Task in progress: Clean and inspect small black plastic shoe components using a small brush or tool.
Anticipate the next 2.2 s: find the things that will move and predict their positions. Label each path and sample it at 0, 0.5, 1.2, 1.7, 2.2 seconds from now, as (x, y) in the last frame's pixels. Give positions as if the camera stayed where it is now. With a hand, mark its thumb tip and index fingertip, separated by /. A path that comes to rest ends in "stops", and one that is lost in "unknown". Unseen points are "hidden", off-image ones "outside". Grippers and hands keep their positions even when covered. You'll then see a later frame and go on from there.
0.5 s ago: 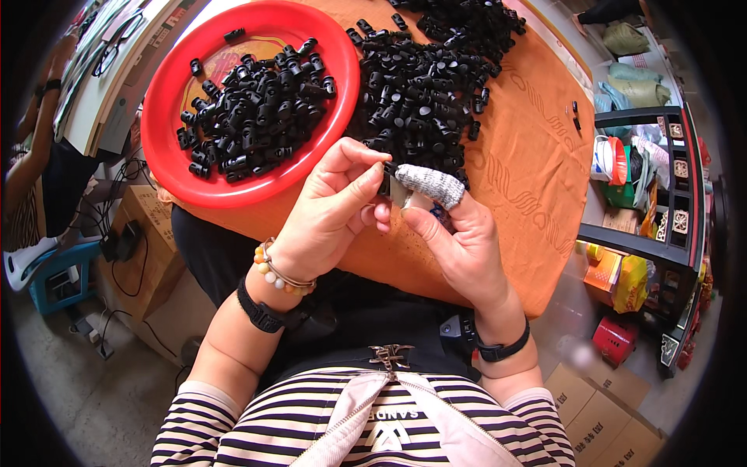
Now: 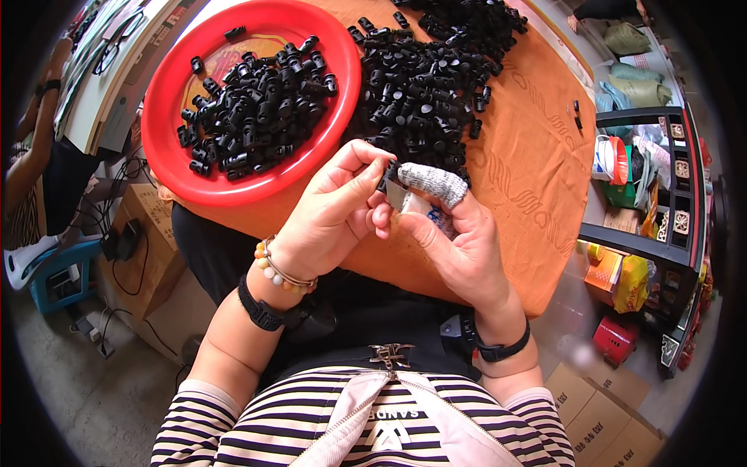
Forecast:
small black plastic cord lock: (388, 176) (388, 180) (395, 185) (364, 160) hidden
small blade tool with wrapped handle: (414, 204) (417, 201) (439, 172) (476, 169) (477, 183)
left hand: (371, 163)/(387, 161) (373, 165)/(387, 163) (381, 173)/(393, 168) (339, 147)/(356, 141) (218, 123)/(222, 73)
right hand: (408, 217)/(409, 178) (412, 213)/(410, 178) (411, 177)/(418, 136) (455, 164)/(461, 131) (462, 189)/(480, 154)

